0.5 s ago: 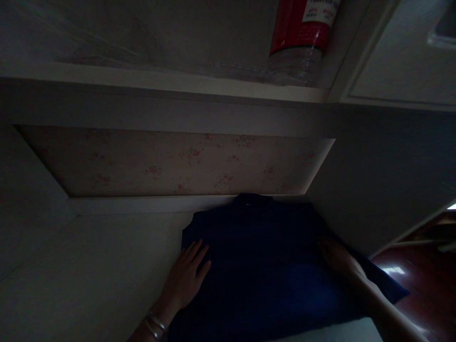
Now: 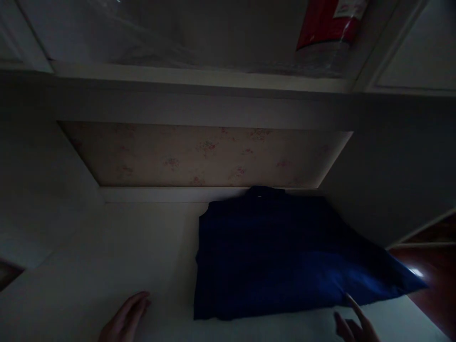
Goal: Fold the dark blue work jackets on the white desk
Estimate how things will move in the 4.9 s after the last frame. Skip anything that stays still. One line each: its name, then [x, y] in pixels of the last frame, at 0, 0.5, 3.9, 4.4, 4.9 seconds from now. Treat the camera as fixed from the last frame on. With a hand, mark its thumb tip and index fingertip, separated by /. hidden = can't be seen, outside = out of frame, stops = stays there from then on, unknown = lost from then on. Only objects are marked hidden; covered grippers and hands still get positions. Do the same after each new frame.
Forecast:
dark blue work jacket with reflective stripes: hidden hidden [99, 328] [107, 309] [128, 287]
left hand: [143, 298]/[148, 296] [154, 308]/[159, 302] [55, 331]/[64, 306] unknown

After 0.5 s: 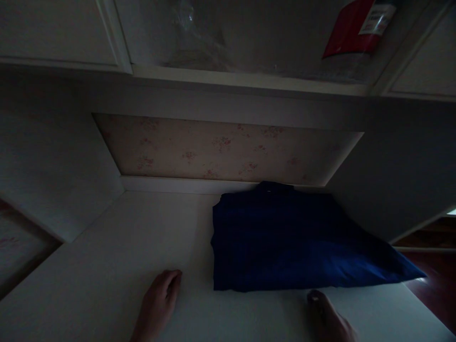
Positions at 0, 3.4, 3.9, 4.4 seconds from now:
dark blue work jacket with reflective stripes: hidden [138, 289] [141, 276] [152, 264]
left hand: [179, 279]/[182, 275] [101, 289]/[103, 271] unknown
right hand: [311, 303]/[308, 297] [205, 276]/[197, 249] [268, 244]/[263, 238] [276, 218]/[284, 205]

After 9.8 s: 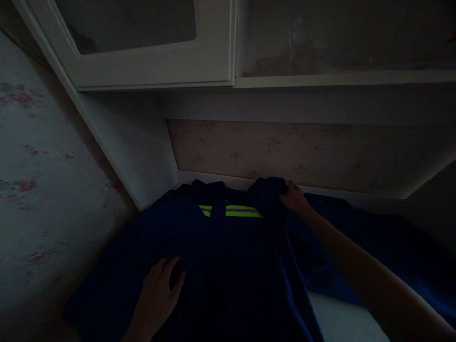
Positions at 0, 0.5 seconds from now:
dark blue work jacket with reflective stripes: [207, 266] [215, 261]
left hand: [183, 272]/[181, 258] [203, 215]/[203, 203]
right hand: [282, 196]/[287, 184] [250, 216]/[247, 198]

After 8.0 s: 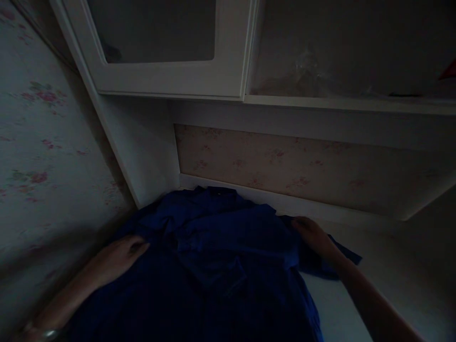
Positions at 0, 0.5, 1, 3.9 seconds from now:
dark blue work jacket with reflective stripes: [207, 271] [215, 246] [218, 244] [207, 277]
left hand: [147, 245]/[145, 249] [188, 207]/[185, 204] [185, 195]/[187, 191] [228, 321]/[226, 314]
right hand: [292, 219]/[292, 219] [274, 238]/[278, 236] [273, 199]/[269, 198] outside

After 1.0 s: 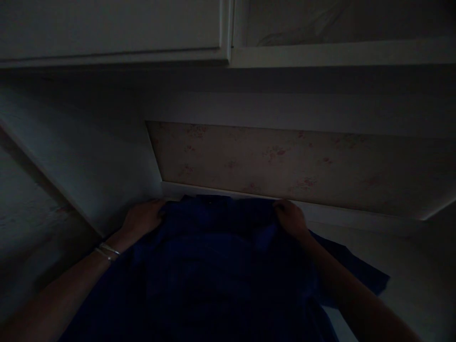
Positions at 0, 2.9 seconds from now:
dark blue work jacket with reflective stripes: [210, 276] outside
left hand: [164, 213]/[168, 206] outside
right hand: [276, 208]/[270, 206] outside

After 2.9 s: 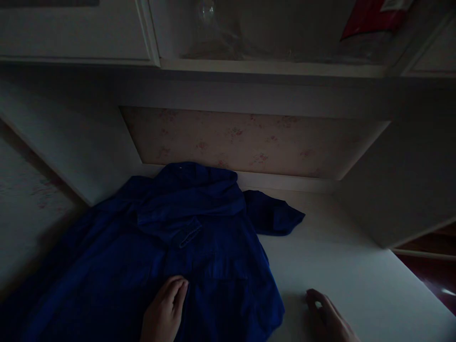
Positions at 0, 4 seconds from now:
left hand: [187, 288]/[188, 283] [212, 302]/[209, 266]
right hand: [310, 303]/[307, 295] [276, 262]/[271, 251]

